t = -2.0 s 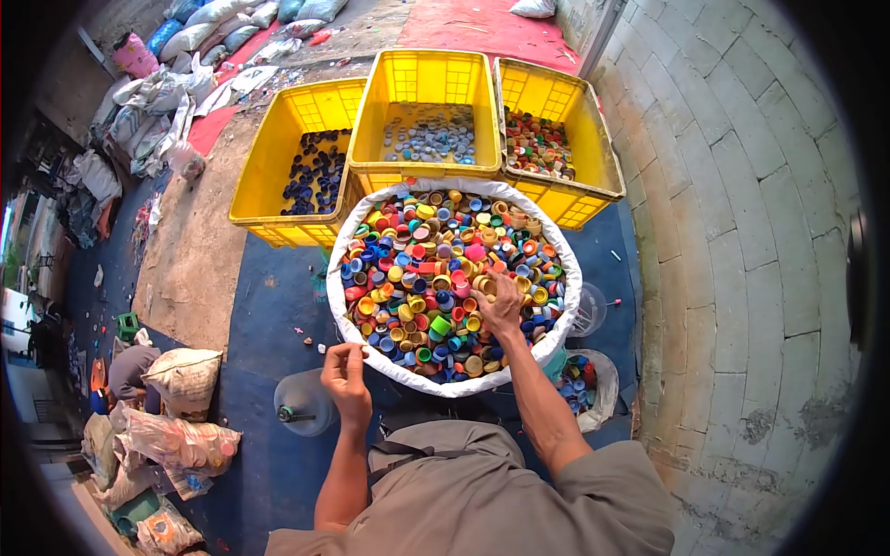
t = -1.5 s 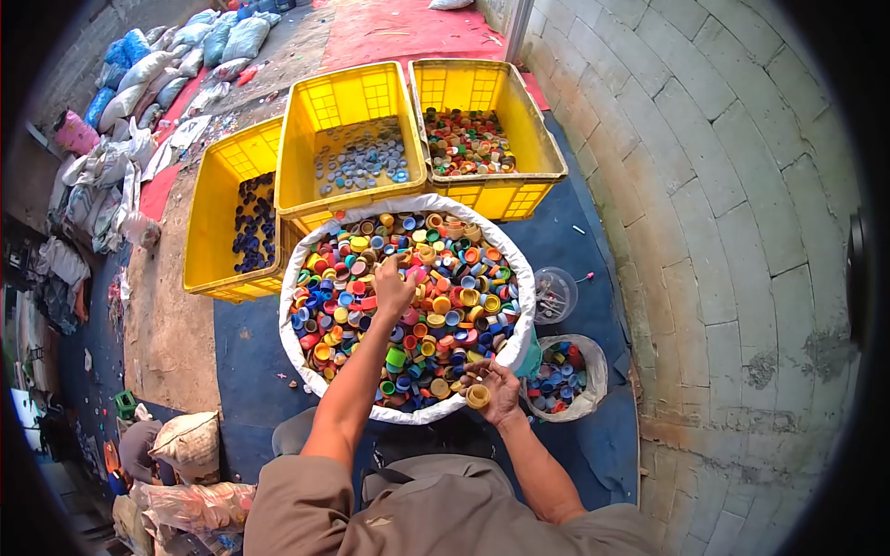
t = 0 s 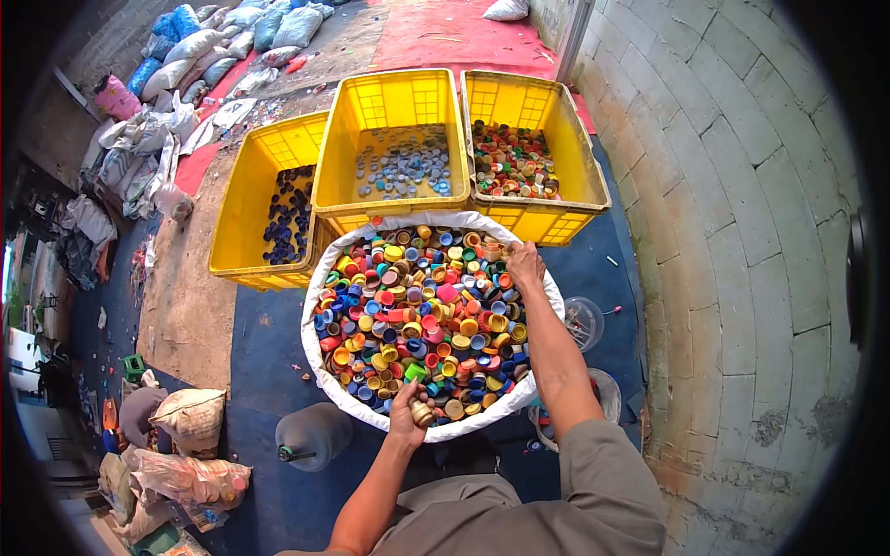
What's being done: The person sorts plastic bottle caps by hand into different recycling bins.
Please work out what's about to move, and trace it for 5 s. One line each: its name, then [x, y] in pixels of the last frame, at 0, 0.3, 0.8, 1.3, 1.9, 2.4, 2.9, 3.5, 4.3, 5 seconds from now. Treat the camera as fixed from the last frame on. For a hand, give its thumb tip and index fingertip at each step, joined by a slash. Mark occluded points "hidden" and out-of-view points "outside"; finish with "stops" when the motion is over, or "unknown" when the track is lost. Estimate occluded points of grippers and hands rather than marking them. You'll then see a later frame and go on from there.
bunch of gold bottle caps: [512, 252] [513, 261] [518, 400] [546, 406] [463, 411] [442, 417] [432, 394] [434, 396] [443, 390] [477, 404]
bunch of gold bottle caps: [420, 411] [433, 327] [493, 246] [484, 243] [419, 387] [401, 401] [399, 410] [400, 403] [378, 396] [425, 393]
left hand: [414, 378]/[419, 387] [447, 323]/[443, 325] [501, 250]/[490, 239] [506, 254]/[496, 255] [402, 362]/[426, 364] [390, 382]/[400, 385] [425, 410]/[406, 402] [422, 402]/[416, 395] [379, 368]/[383, 360] [418, 368]/[438, 366]
right hand: [505, 258]/[511, 250] [507, 269]/[518, 265] [526, 398]/[530, 389] [567, 399]/[546, 389] [486, 387]/[463, 380] [446, 420]/[438, 390] [416, 410]/[424, 375] [417, 411]/[424, 382] [437, 410]/[443, 376] [494, 386]/[481, 371]

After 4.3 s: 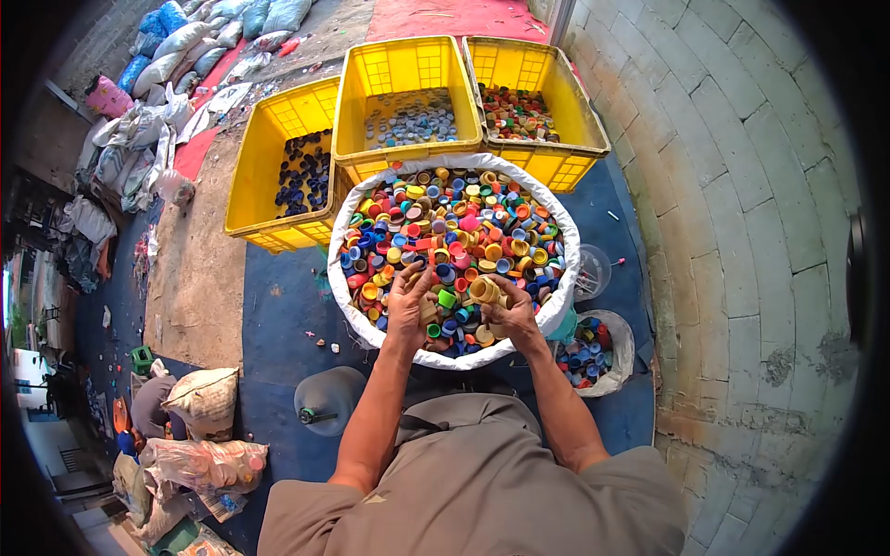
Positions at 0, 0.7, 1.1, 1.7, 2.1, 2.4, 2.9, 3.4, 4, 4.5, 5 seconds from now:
bunch of gold bottle caps: [484, 291] [515, 307] [534, 286] hidden hidden hidden hidden hidden hidden hidden hidden
bunch of gold bottle caps: [421, 303] [465, 299] [493, 274] hidden hidden hidden hidden hidden hidden hidden hidden
bunch of dark blue bottle caps: hidden hidden hidden hidden hidden hidden hidden [493, 340] [518, 333] [525, 319] [531, 304]
bunch of dark blue bottle caps: hidden hidden hidden hidden hidden hidden hidden hidden [406, 269] [419, 349] [438, 343]
left hand: [423, 270]/[424, 268] [458, 273]/[475, 273] [484, 244]/[506, 255] [426, 141]/[445, 150] [392, 323]/[398, 326] [400, 340]/[406, 342] [393, 339]/[393, 339] [416, 278]/[403, 245] [412, 263]/[409, 255] [414, 325]/[418, 331] [444, 332]/[443, 332]
right hand: [481, 309]/[482, 280] [530, 286]/[516, 275] [557, 286]/[539, 264] [584, 196]/[577, 182] [479, 319]/[486, 310] [448, 291]/[460, 264] [439, 279]/[457, 248] [504, 331]/[492, 325] [510, 326]/[514, 329] [508, 289]/[521, 270] [503, 285]/[511, 261]

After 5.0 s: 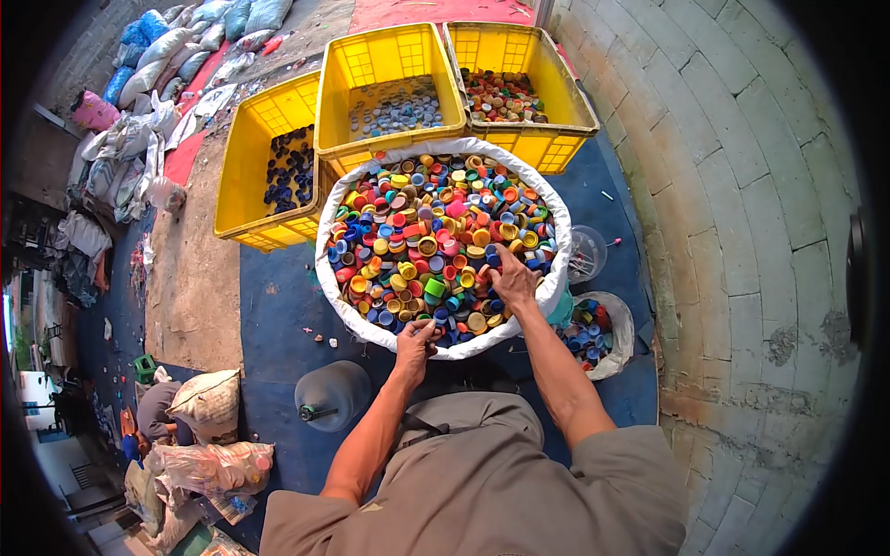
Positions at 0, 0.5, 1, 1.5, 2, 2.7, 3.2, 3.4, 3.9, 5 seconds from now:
bunch of dark blue bottle caps: [522, 289] [528, 274] [525, 337] [509, 316] [509, 331] [504, 325] [446, 325] [443, 322] [435, 325] [311, 315]
bunch of dark blue bottle caps: [428, 334] hidden hidden hidden hidden [448, 280] [410, 312] [405, 313] [400, 321] [281, 316]
left hand: [434, 322]/[433, 322] [466, 280]/[457, 270] [482, 269]/[468, 251] [477, 269]/[466, 247] [479, 269]/[467, 251] [475, 282]/[453, 276] [433, 312]/[414, 291] [424, 312]/[402, 288] [415, 305]/[413, 297] [280, 312]/[284, 310]
right hand: [492, 271]/[500, 246] [514, 272]/[522, 261] [527, 327]/[524, 317] [514, 304]/[508, 296] [514, 320]/[507, 311] [505, 294]/[504, 303] [428, 296]/[421, 304] [425, 291]/[420, 303] [421, 288]/[414, 307] [312, 314]/[307, 303]

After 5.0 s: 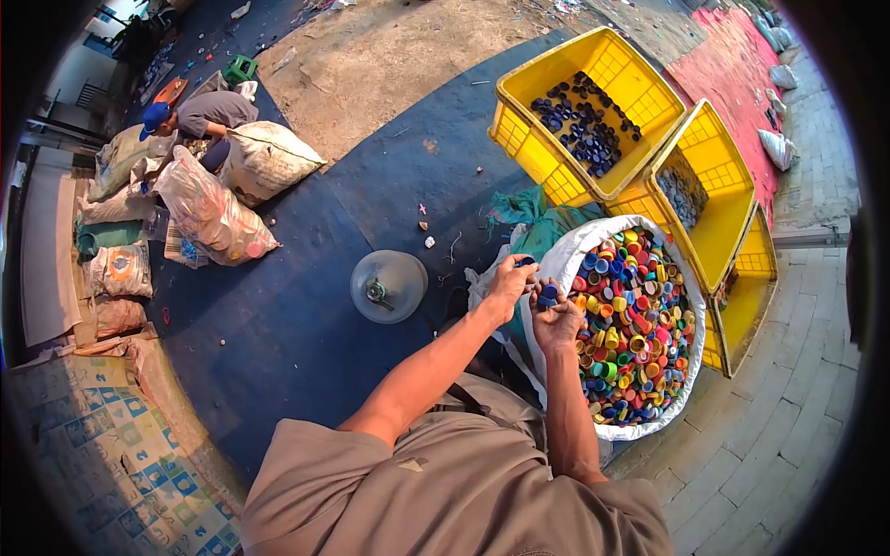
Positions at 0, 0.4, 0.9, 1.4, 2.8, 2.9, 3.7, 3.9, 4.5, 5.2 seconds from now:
bunch of dark blue bottle caps: [548, 296] [630, 147] hidden hidden hidden hidden hidden hidden hidden hidden
bunch of dark blue bottle caps: [526, 263] [592, 115] hidden hidden hidden hidden hidden hidden hidden hidden
bunch of yellow bottle caps: hidden hidden hidden [593, 315] [592, 313] [591, 313] [569, 354] [561, 361] [602, 346] [613, 347]
bunch of yellow bottle caps: hidden hidden hidden hidden hidden hidden [621, 346] [615, 342] [626, 415] [604, 422]
left hand: [536, 264]/[531, 260] [611, 118]/[610, 119] [547, 300]/[542, 289] [578, 341]/[582, 317] [580, 320]/[595, 293] [582, 320]/[594, 293] [571, 332]/[573, 337] [568, 338]/[567, 342] [597, 355]/[611, 334] [609, 351]/[620, 335]
right hand: [557, 304]/[552, 280] [653, 199]/[648, 174] [621, 358]/[632, 336] [616, 416]/[622, 403] [595, 399]/[603, 388] [595, 398]/[602, 387] [612, 357]/[628, 341] [609, 352]/[618, 337] [643, 414]/[639, 404] [626, 410]/[617, 410]

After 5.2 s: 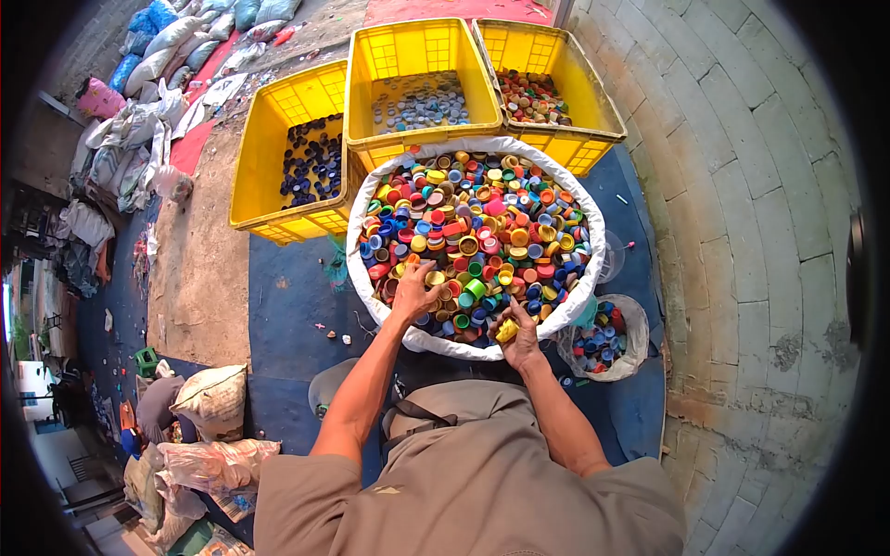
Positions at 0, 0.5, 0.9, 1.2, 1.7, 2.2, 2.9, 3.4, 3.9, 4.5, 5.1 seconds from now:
bunch of yellow bottle caps: [434, 279] [406, 313] [412, 319] [437, 296] [513, 260] hidden hidden hidden hidden hidden hidden
bunch of yellow bottle caps: [506, 331] [471, 249] [466, 247] [501, 250] [547, 282] hidden hidden hidden hidden hidden hidden
bright green bottle caps: [476, 288] [476, 288] [476, 288] [476, 288] [476, 288] [476, 288] [476, 288] [476, 288] [514, 294] [529, 345] [465, 324]
left hand: [439, 284]/[435, 264] [393, 302]/[411, 295] [397, 307]/[414, 303] [422, 281]/[441, 277] [495, 235]/[515, 240] [490, 121]/[509, 123] [422, 318]/[425, 325] [426, 324]/[428, 327] [454, 300]/[444, 294] [465, 278]/[457, 266] [400, 299]/[405, 283]
right hand: [513, 300]/[506, 309] [464, 266]/[483, 241] [459, 256]/[477, 235] [504, 244]/[497, 229] [565, 279]/[550, 258] [605, 177]/[599, 167] [496, 316]/[492, 301] [486, 300]/[475, 266] [518, 299]/[515, 281] [547, 320]/[533, 324] [471, 334]/[469, 322]

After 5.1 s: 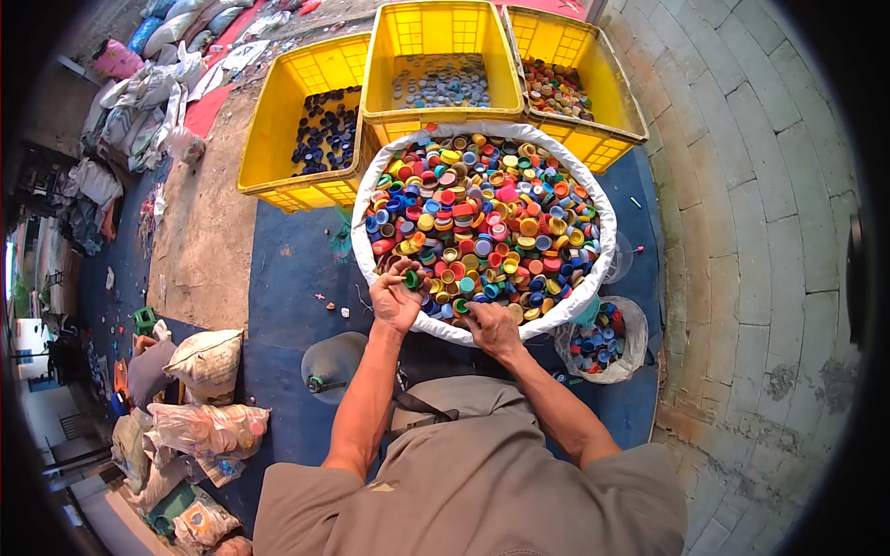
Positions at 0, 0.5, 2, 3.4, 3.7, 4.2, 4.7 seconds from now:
bright green bottle caps: [464, 309] [459, 305] [524, 316] [533, 326] [525, 316] [489, 286] [510, 286]
dark green bottle caps: [412, 279] [399, 314] hidden hidden [470, 238] [464, 283] [474, 288]
left hand: [401, 277]/[407, 261] [397, 294]/[395, 294] [456, 248]/[450, 245] [485, 192]/[475, 184] [463, 211]/[481, 202] [452, 255]/[469, 255] [480, 261]/[482, 256]
right hand: [470, 320]/[469, 307] [461, 313]/[459, 294] [540, 295]/[527, 289] [548, 304]/[539, 302] [534, 287]/[529, 292] [477, 284]/[480, 262] [497, 274]/[500, 268]

